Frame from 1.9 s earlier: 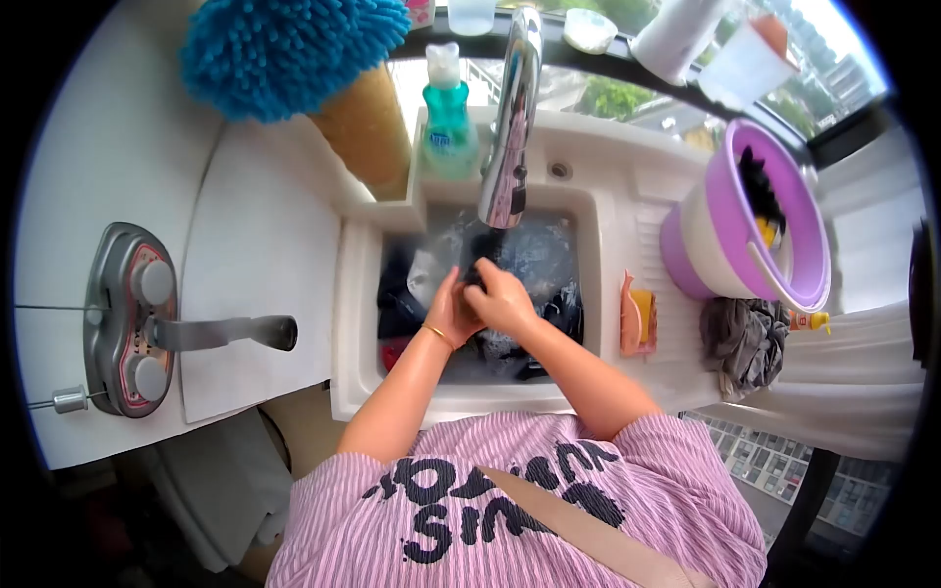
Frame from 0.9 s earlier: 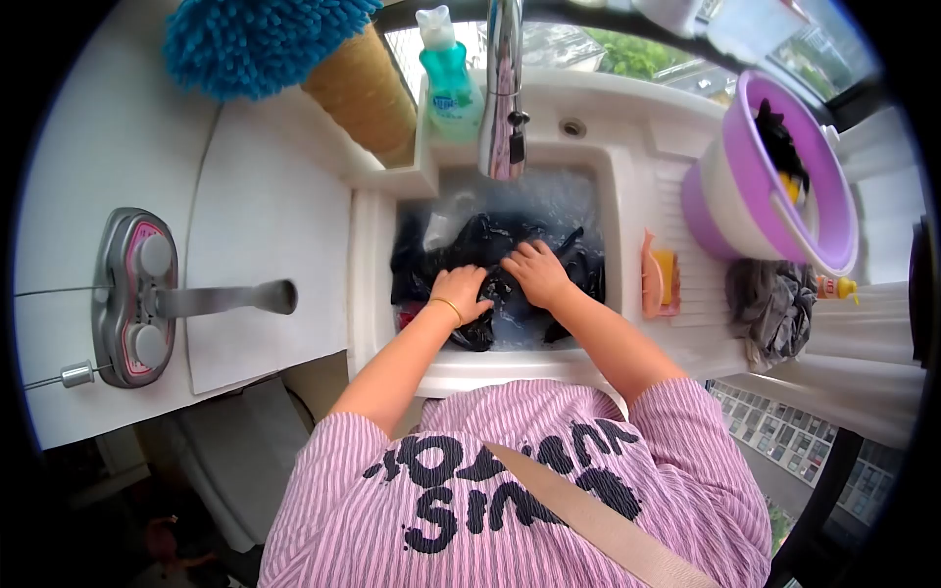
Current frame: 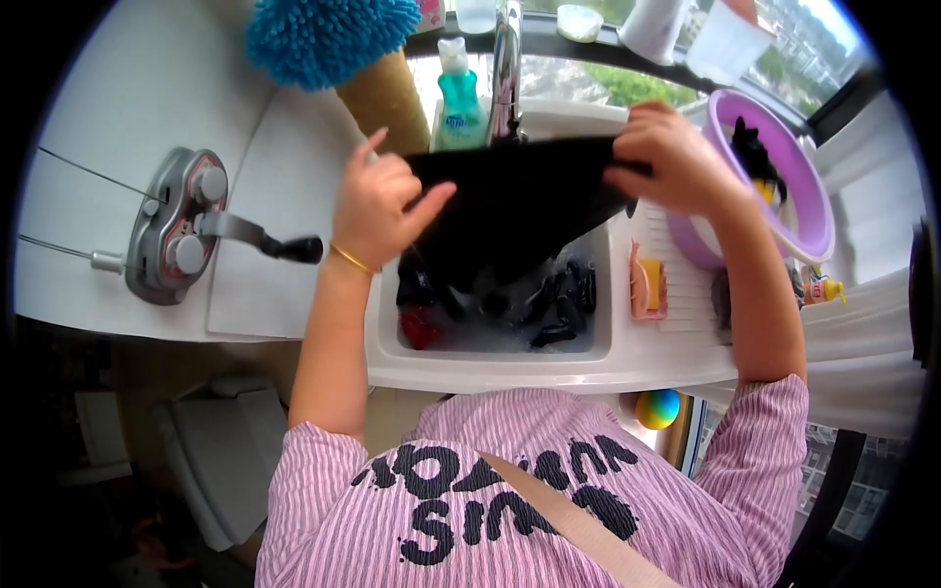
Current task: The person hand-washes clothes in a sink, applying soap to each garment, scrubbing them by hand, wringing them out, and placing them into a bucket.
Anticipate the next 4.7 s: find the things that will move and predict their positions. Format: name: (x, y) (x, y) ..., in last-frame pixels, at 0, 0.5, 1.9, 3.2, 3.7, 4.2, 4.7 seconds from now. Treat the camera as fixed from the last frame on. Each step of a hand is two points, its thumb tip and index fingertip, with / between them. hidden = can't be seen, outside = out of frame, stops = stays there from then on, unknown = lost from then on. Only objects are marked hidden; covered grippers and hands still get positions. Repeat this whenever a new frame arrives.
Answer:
black garment: (507, 203) (522, 253) (526, 290) (512, 311) (501, 289) (464, 288) (486, 272)
yellow soap bar: (650, 282) hidden (680, 255) (551, 251) (529, 259) (488, 276) (521, 247)
left hand: (447, 194)/(402, 209) (463, 267)/(446, 266) (476, 322)/(473, 296) (546, 301)/(555, 268) (523, 277)/(537, 263) (475, 286)/(485, 295) (468, 267)/(509, 257)
right hand: (614, 173)/(639, 165) (591, 273)/(603, 271) (663, 266)/(677, 236) (539, 250)/(543, 248) (535, 240)/(509, 235) (455, 290)/(459, 261) (505, 257)/(514, 234)

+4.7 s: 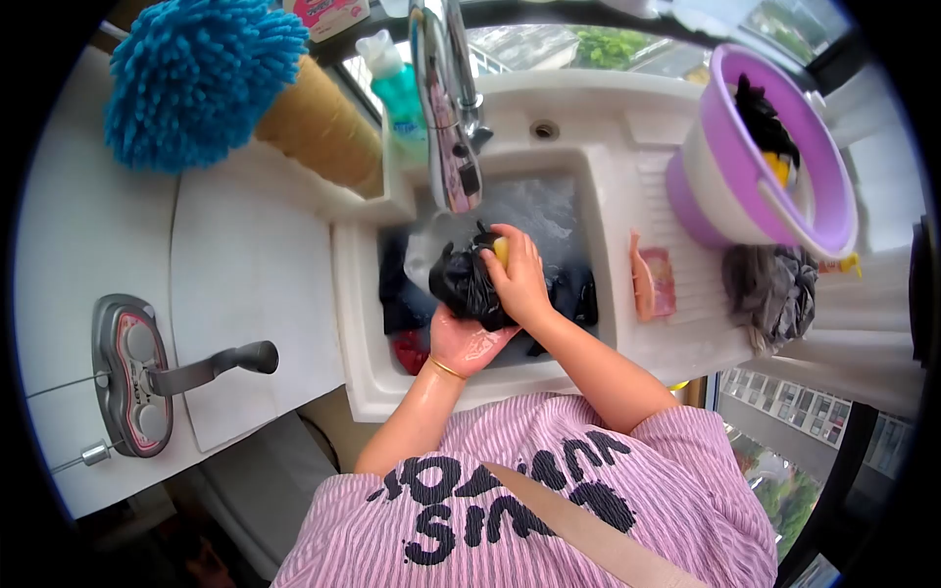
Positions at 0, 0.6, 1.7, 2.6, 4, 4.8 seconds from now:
black garment: (468, 279) (454, 297) (461, 292) (469, 301) (473, 294) (469, 282)
yellow soap bar: (500, 251) (682, 262) (653, 268) stops
left hand: (447, 278)/(490, 259) (459, 302)/(466, 289) (458, 271)/(475, 273) (463, 289)/(463, 269) (466, 260)/(481, 267) (458, 262)/(451, 230)
right hand: (486, 259)/(492, 233) (676, 244)/(670, 238) (454, 299)/(466, 299) (507, 305)/(482, 266) (464, 292)/(476, 287) (539, 251)/(536, 231)

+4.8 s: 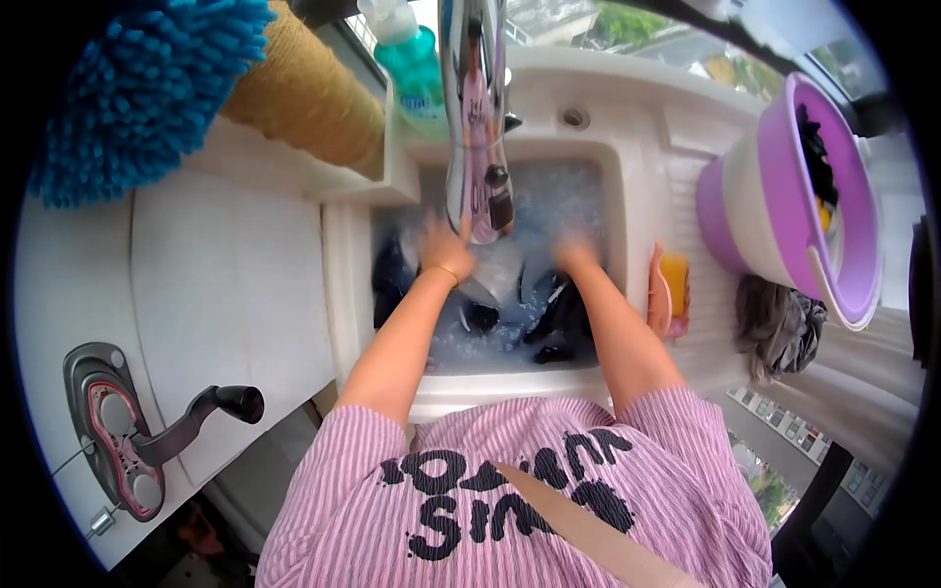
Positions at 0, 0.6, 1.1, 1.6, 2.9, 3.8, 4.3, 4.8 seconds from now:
black garment: (481, 286) (478, 278) (511, 274) (520, 266) (511, 258) (483, 253) (510, 273) (513, 285)
left hand: (465, 248)/(460, 212) (481, 225)/(508, 234) (451, 245)/(469, 242) (505, 259)/(504, 262) (472, 257)/(469, 241) (287, 321)/(323, 275) (502, 298)/(495, 258) (494, 248)/(505, 254)
right hand: (553, 242)/(552, 220) (442, 314)/(461, 295) (551, 236)/(549, 229) (538, 268)/(541, 250) (550, 262)/(527, 246) (759, 264)/(728, 231) (521, 293)/(528, 265) (505, 297)/(511, 274)

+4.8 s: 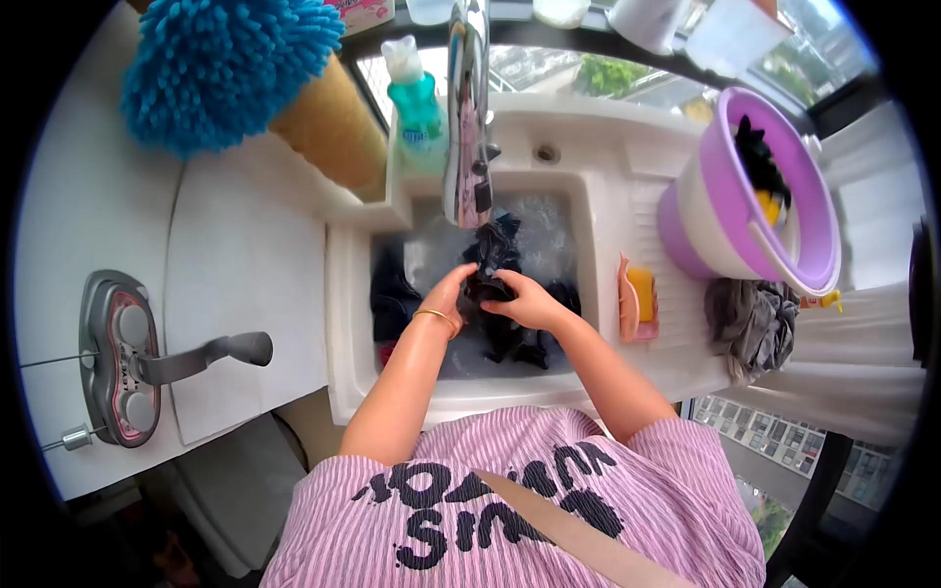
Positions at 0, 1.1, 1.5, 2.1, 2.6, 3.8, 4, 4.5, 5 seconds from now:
black garment: (493, 298) (494, 291) (520, 296) (510, 302) (504, 317) (768, 184) stops
grey garment: (751, 323) (751, 323) (751, 323) (751, 323) (751, 323) (751, 323) (751, 323) (752, 311) (820, 324)
red cloth: (385, 354) (385, 354) (385, 354) (385, 354) (385, 354) (385, 354) (385, 354) (416, 361) (423, 355)
left hand: (475, 265)/(485, 273) (447, 288)/(489, 294) (470, 282)/(465, 285) (515, 359)/(515, 352) (535, 371)/(535, 365) (402, 342)/(401, 337) (416, 375)/(407, 358) (401, 362)/(399, 352) (405, 354)/(403, 346)
right hand: (486, 308)/(491, 288) (474, 307)/(484, 286) (516, 281)/(510, 279) (464, 304)/(464, 308) (476, 320)/(476, 310) (832, 278)/(828, 276) (821, 297)/(825, 293) (744, 325)/(767, 315) (827, 350)/(825, 341)

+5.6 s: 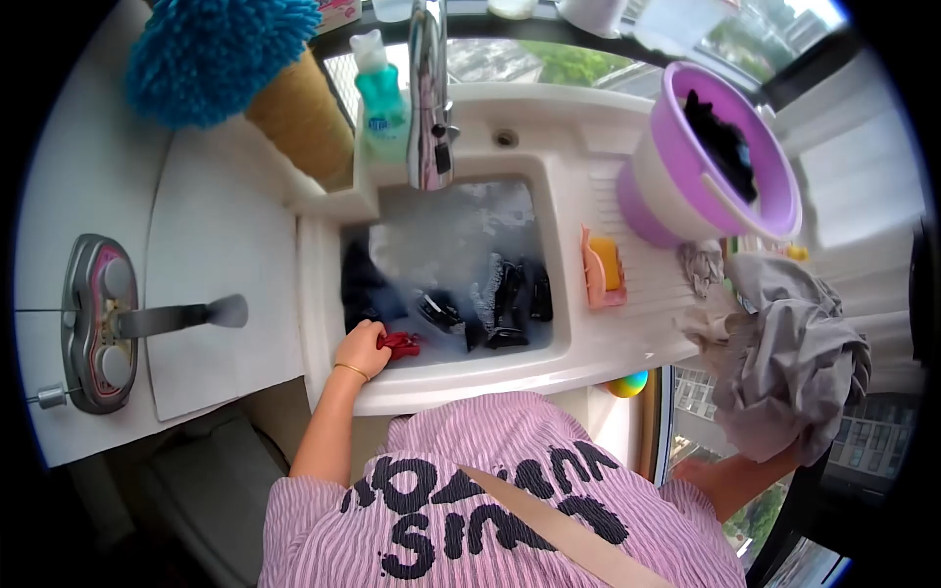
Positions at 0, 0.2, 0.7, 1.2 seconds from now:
grey garment: (787, 357) (705, 287) (485, 212) (457, 228)
right hand: (817, 343)/(809, 332) (763, 277)/(750, 257) (456, 252)/(462, 204) (464, 269)/(465, 244)

